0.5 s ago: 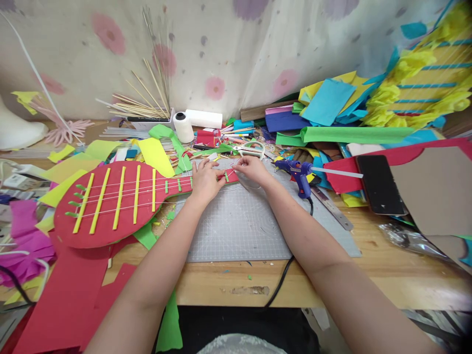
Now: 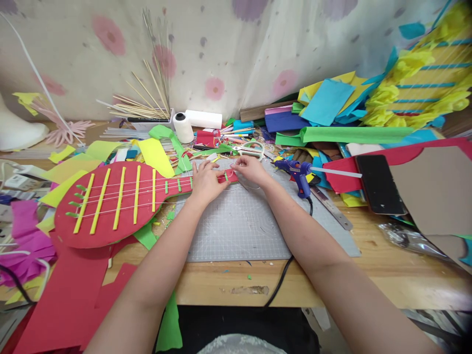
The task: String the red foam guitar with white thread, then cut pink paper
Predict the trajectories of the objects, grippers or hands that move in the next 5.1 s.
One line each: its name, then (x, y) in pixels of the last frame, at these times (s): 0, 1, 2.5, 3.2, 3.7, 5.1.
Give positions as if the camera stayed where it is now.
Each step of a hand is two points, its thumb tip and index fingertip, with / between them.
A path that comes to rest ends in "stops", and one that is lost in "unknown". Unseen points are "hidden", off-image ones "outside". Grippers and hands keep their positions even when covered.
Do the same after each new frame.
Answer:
white thread: (228, 170) (229, 169) (215, 176) (211, 178) (209, 177) (215, 172)
left hand: (229, 180)/(227, 175) (230, 181)/(228, 176) (220, 183)/(215, 180) (206, 183)/(204, 185) (212, 180)/(204, 171) (212, 176)/(211, 176)
right hand: (231, 167)/(238, 168) (234, 164)/(242, 166) (212, 172)/(218, 174) (209, 177)/(216, 177) (206, 177)/(216, 177) (219, 173)/(213, 169)

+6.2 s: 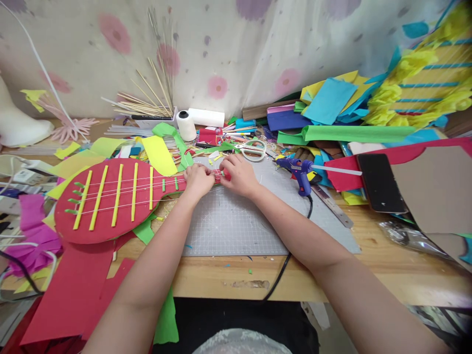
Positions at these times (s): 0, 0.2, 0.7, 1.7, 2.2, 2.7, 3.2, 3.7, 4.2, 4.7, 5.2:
white thread: (217, 172) (216, 172) (219, 170) (225, 169) (226, 172) stops
left hand: (212, 173)/(212, 176) (213, 173)/(212, 177) (213, 172)/(212, 177) (214, 175)/(213, 176) (215, 175)/(214, 177) (228, 179)/(225, 168) (227, 179)/(225, 172) stops
right hand: (220, 175)/(218, 172) (218, 176)/(218, 176) (231, 171)/(223, 163) (239, 169)/(232, 171) (232, 171)/(238, 173) stops

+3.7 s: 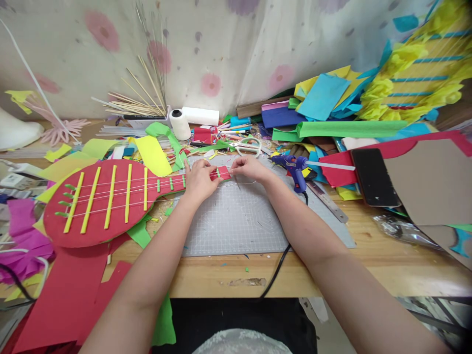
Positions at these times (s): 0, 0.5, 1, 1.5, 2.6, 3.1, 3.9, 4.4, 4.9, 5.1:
white thread: (224, 173) (224, 173) (223, 174) (224, 173) (213, 173) (207, 174) (208, 175) (208, 174) (208, 168) (208, 167)
left hand: (221, 177)/(218, 171) (222, 176)/(218, 172) (222, 177)/(218, 172) (221, 177)/(218, 171) (204, 178)/(202, 181) (214, 174)/(207, 174) (215, 179)/(208, 178) (213, 177)/(208, 175) (208, 174)/(207, 177) (209, 174)/(207, 176)
right hand: (229, 174)/(233, 174) (226, 174)/(231, 175) (228, 175)/(231, 175) (229, 172)/(233, 173) (223, 171)/(219, 174) (211, 174)/(207, 179) (209, 178)/(208, 181) (208, 179)/(207, 181) (211, 168)/(205, 165) (212, 168)/(205, 164)

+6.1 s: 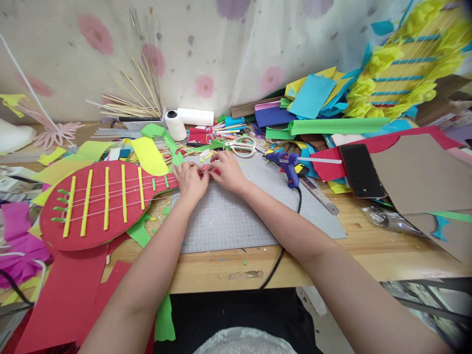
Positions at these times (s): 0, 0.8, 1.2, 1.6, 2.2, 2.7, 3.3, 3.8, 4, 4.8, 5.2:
white thread: (207, 168) (212, 168) (210, 169) (210, 170) (217, 167) stops
right hand: (210, 172)/(208, 173) (225, 165)/(219, 156) (215, 168)/(213, 170) (215, 173)/(215, 166) (223, 163)/(229, 161) (224, 157)/(231, 156) (222, 155)/(229, 157) (216, 157)/(222, 157) stops

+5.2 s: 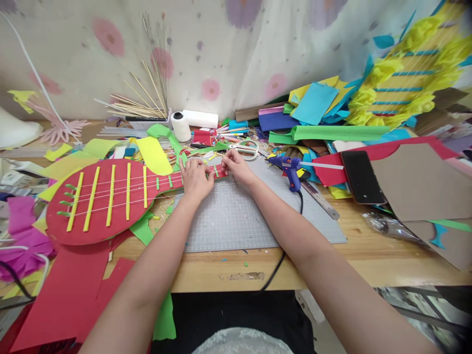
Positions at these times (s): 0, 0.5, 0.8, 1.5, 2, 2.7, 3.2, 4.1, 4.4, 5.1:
white thread: (218, 167) (206, 167) (200, 171) (200, 169) (203, 168) (206, 171) (204, 173) (214, 166) (205, 171) (218, 166)
left hand: (213, 172)/(211, 175) (199, 176)/(198, 177) (201, 176)/(199, 179) (206, 173)/(203, 173) (202, 170)/(200, 171) (204, 172)/(202, 174) (200, 175)/(202, 175) (200, 175)/(203, 176) (201, 175)/(202, 175) (204, 172)/(201, 175)
right hand: (221, 157)/(226, 159) (211, 164)/(213, 165) (202, 170)/(202, 171) (201, 172)/(201, 173) (204, 168)/(204, 169) (209, 172)/(208, 174) (206, 174)/(205, 177) (221, 162)/(219, 161) (201, 170)/(207, 173) (225, 158)/(230, 158)

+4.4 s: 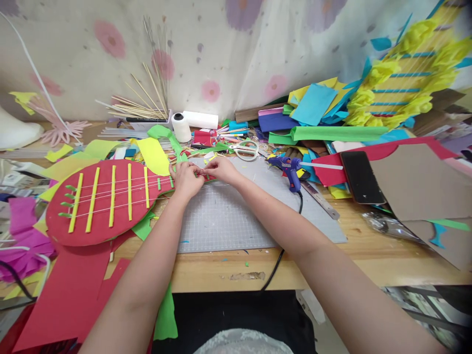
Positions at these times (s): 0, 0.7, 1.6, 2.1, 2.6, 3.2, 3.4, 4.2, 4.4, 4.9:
white thread: (206, 171) (218, 166) (219, 165) (218, 165) (218, 165) (219, 166) (220, 166) (224, 169) stops
left hand: (202, 175)/(203, 176) (204, 172)/(202, 176) (221, 173)/(217, 168) (214, 170)/(210, 170) (213, 172)/(210, 175) (212, 173)/(214, 174) (212, 173)/(213, 174) (218, 176)/(216, 160) (218, 175)/(216, 166) (217, 175)/(215, 173)
right hand: (202, 171)/(208, 173) (226, 159)/(231, 159) (221, 155)/(226, 158) (221, 155)/(226, 159) (219, 156)/(226, 159) (218, 157)/(225, 158) (219, 157)/(226, 159) (228, 156)/(233, 161) (226, 156)/(232, 160) (223, 155)/(229, 159)

